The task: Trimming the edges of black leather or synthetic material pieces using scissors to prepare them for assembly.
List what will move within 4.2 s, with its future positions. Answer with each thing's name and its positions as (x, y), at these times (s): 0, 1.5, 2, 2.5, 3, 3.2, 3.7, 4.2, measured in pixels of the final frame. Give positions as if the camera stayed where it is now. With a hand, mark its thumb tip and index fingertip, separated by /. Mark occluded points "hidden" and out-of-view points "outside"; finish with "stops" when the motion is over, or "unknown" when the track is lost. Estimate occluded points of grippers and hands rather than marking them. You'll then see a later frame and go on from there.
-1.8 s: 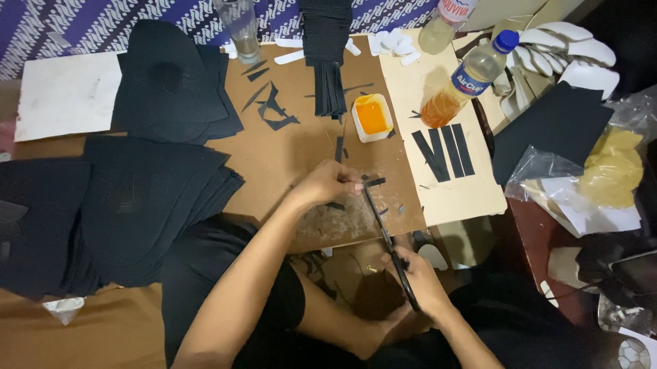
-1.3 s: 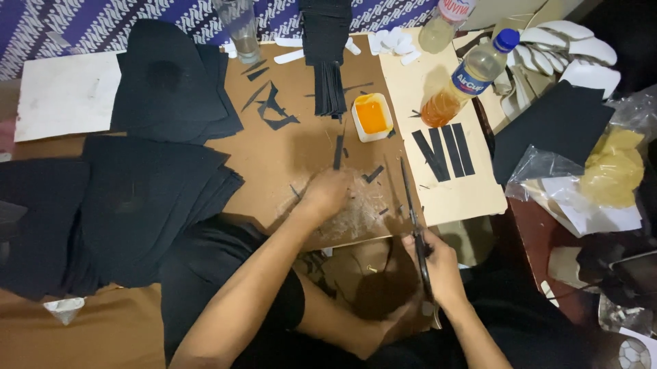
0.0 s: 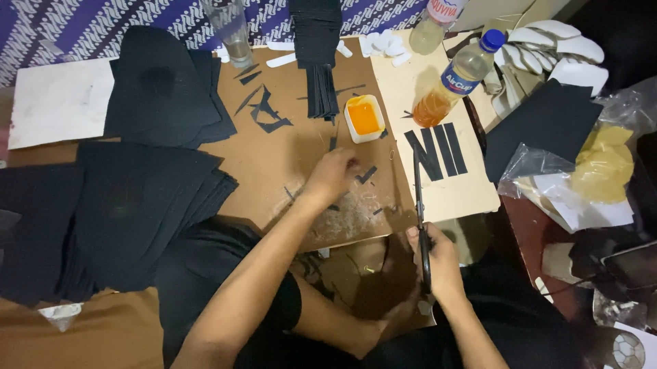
large black scissors: (422, 228) (387, 248) (384, 253) (390, 253) stops
small black leather strip: (366, 175) (360, 172) (357, 191) stops
left hand: (357, 167)/(357, 169) (351, 176)/(363, 172) (350, 194)/(359, 188) (357, 195)/(359, 196) (358, 192)/(361, 195) (356, 190)/(364, 189) (359, 191)/(366, 191) (357, 192)/(362, 195)
right hand: (408, 230)/(408, 245) (382, 257)/(384, 273) (380, 263)/(384, 279) (384, 262)/(394, 280) (386, 261)/(393, 279) (389, 260)/(395, 276) (390, 259)/(399, 276) (385, 257)/(397, 275)

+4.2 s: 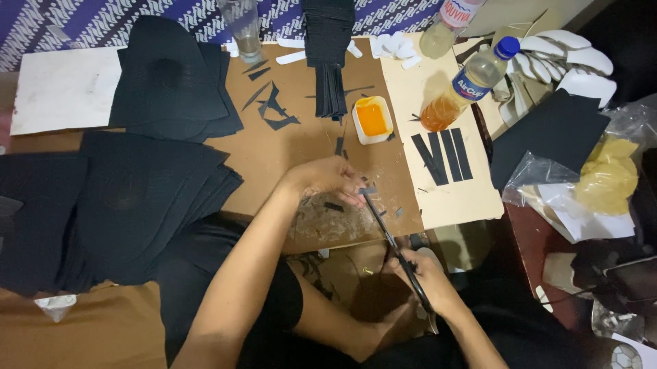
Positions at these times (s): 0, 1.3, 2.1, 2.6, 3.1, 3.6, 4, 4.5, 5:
large black scissors: (397, 254) (376, 203) (376, 203) hidden hidden hidden hidden hidden hidden
black rounded shoe upper panel: (164, 75) (164, 75) (173, 75) (295, 176) (361, 205) (347, 200) stops
small black leather strip: (366, 191) (335, 189) (358, 177) (343, 204) (374, 225) (383, 225) (391, 212) (388, 208) (384, 206)
left hand: (362, 193)/(367, 197) (335, 180)/(333, 180) (158, 72)/(137, 75) (267, 205)/(269, 176) (344, 183)/(328, 51) (319, 173)/(342, 161) (308, 156)/(334, 159) stops
right hand: (387, 260)/(399, 278) (346, 187)/(349, 178) (365, 185)/(368, 177) (348, 207)/(353, 198) (380, 228)/(384, 228) (391, 231)/(395, 229) (402, 219)/(408, 213) (396, 213)/(401, 208) (393, 208)/(400, 208)

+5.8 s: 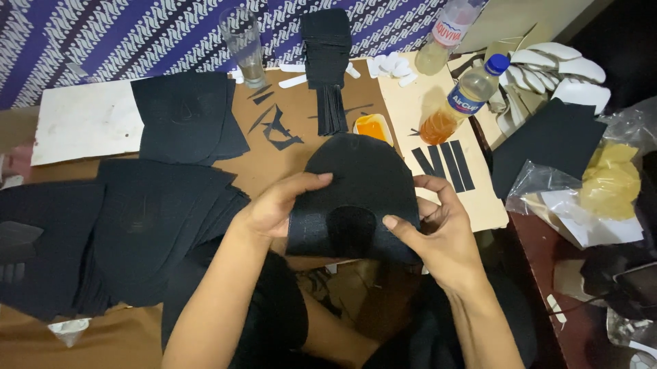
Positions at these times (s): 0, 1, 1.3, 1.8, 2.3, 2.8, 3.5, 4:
large black scissors: hidden (399, 246) (450, 228) (436, 194) (449, 191) (409, 270) (399, 276) (402, 273)
black rounded shoe upper panel: (354, 203) (329, 185) (331, 193) (375, 266) (348, 262) (315, 236) (312, 243) (313, 245)
small black leather strip: (384, 217) hidden hidden (372, 260) (368, 238) (343, 225) stops
left hand: (328, 183)/(345, 179) (309, 177)/(313, 156) (311, 175)/(319, 155) (363, 276)/(367, 160) (373, 246)/(366, 229) (334, 225)/(326, 211) (335, 226)/(340, 217) (332, 227)/(333, 224)
right hand: (383, 220)/(404, 183) (405, 247)/(421, 230) (423, 237)/(427, 234) (385, 257)/(410, 229) (405, 235)/(429, 210) (412, 311)/(432, 278) (414, 301)/(425, 279) (414, 299)/(426, 276)

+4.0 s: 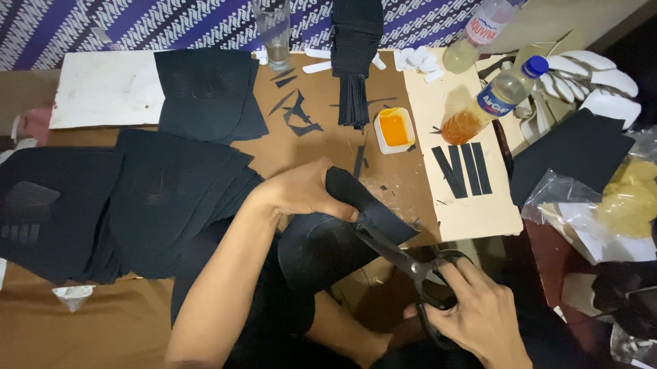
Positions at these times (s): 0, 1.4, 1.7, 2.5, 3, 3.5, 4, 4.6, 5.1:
large black scissors: (416, 271) (415, 268) (417, 267) hidden hidden (379, 207) (387, 224) (346, 262) (346, 262)
black rounded shoe upper panel: (334, 233) (340, 240) (338, 239) (334, 232) (338, 235) (330, 242) (207, 121) (272, 174) (296, 205)
small black leather strip: hidden hidden hidden hidden hidden hidden (354, 214) (369, 210) (380, 207)
left hand: (355, 217)/(355, 214) (358, 225)/(356, 219) (357, 224)/(353, 219) (365, 227)/(350, 223) (367, 236)/(376, 202) (363, 240)/(373, 203) (132, 126)/(145, 90) (231, 151)/(238, 110) (304, 179)/(298, 174)
right hand: (426, 297)/(441, 276) (423, 308)/(427, 283) (431, 306)/(434, 284) (362, 226)/(392, 201) (371, 229)/(393, 201) (354, 230)/(372, 204) (384, 230)/(396, 205) (350, 224)/(361, 223) (382, 213)/(382, 211)

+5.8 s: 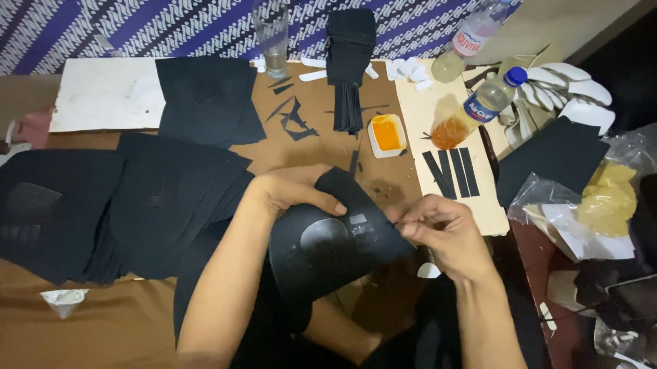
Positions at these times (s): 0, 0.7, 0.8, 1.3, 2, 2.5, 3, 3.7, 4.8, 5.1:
black rounded shoe upper panel: (331, 238) (365, 178) (366, 178) (369, 182) (372, 182) (374, 184) (371, 181) (373, 186) (381, 183) (385, 185)
small black leather strip: (357, 219) (404, 180) (404, 180) (407, 179) hidden hidden hidden hidden (415, 182) hidden
small black leather strip: (396, 223) (404, 193) (412, 192) (409, 191) (411, 191) (411, 191) (412, 194) (413, 198) (416, 195) hidden
left hand: (351, 213)/(357, 201) (347, 176)/(358, 142) (348, 183)/(357, 157) (340, 178)/(351, 170) (342, 182)/(354, 167) (345, 176)/(363, 182) (333, 172)/(349, 175) (344, 185)/(357, 172) (371, 185)/(375, 162) (372, 188)/(378, 165)
right hand: (391, 225)/(402, 216) (406, 202)/(417, 194) (418, 198)/(426, 190) (419, 198)/(424, 194) (411, 193)/(421, 188) (419, 193)/(423, 192) (449, 200)/(460, 179) (414, 202)/(439, 159) (408, 216)/(413, 192) (397, 202)/(407, 187)

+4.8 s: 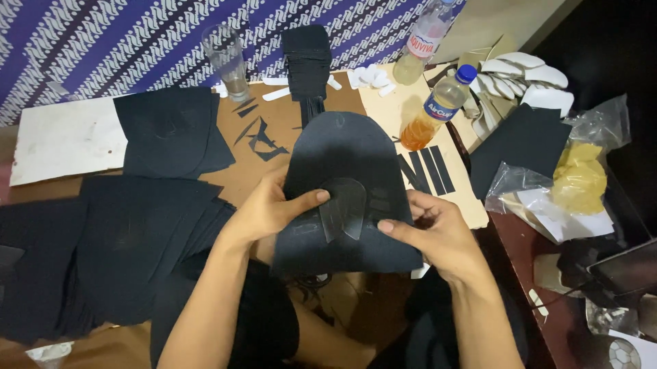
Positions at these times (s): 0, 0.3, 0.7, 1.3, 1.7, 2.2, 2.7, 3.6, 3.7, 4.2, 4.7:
black rounded shoe upper panel: (344, 197) (347, 199) (336, 198) (218, 141) (226, 154) (243, 168) (293, 181) (312, 186) stops
small black leather strip: (377, 192) hidden hidden hidden hidden hidden (327, 161) (352, 171) stops
small black leather strip: (379, 205) hidden hidden hidden hidden hidden (329, 173) (354, 184) stops
small black leather strip: hidden hidden hidden (337, 217) (336, 216) (347, 199) (377, 198) (354, 199) stops
left hand: (332, 201)/(334, 177) (333, 204)/(338, 179) (332, 196)/(333, 175) (172, 131)/(166, 114) (199, 128)/(186, 131) (236, 149)/(226, 145) (279, 158)/(276, 144) (302, 179)/(302, 163) stops
right hand: (375, 226)/(379, 200) (360, 215)/(369, 198) (353, 195)/(369, 169) (355, 212)/(336, 200) (341, 220)/(339, 211) (350, 197)/(351, 185) (387, 199)/(391, 187) (358, 197)/(366, 199) (360, 197)/(366, 199) (359, 198)/(369, 201) (356, 195)/(396, 189)

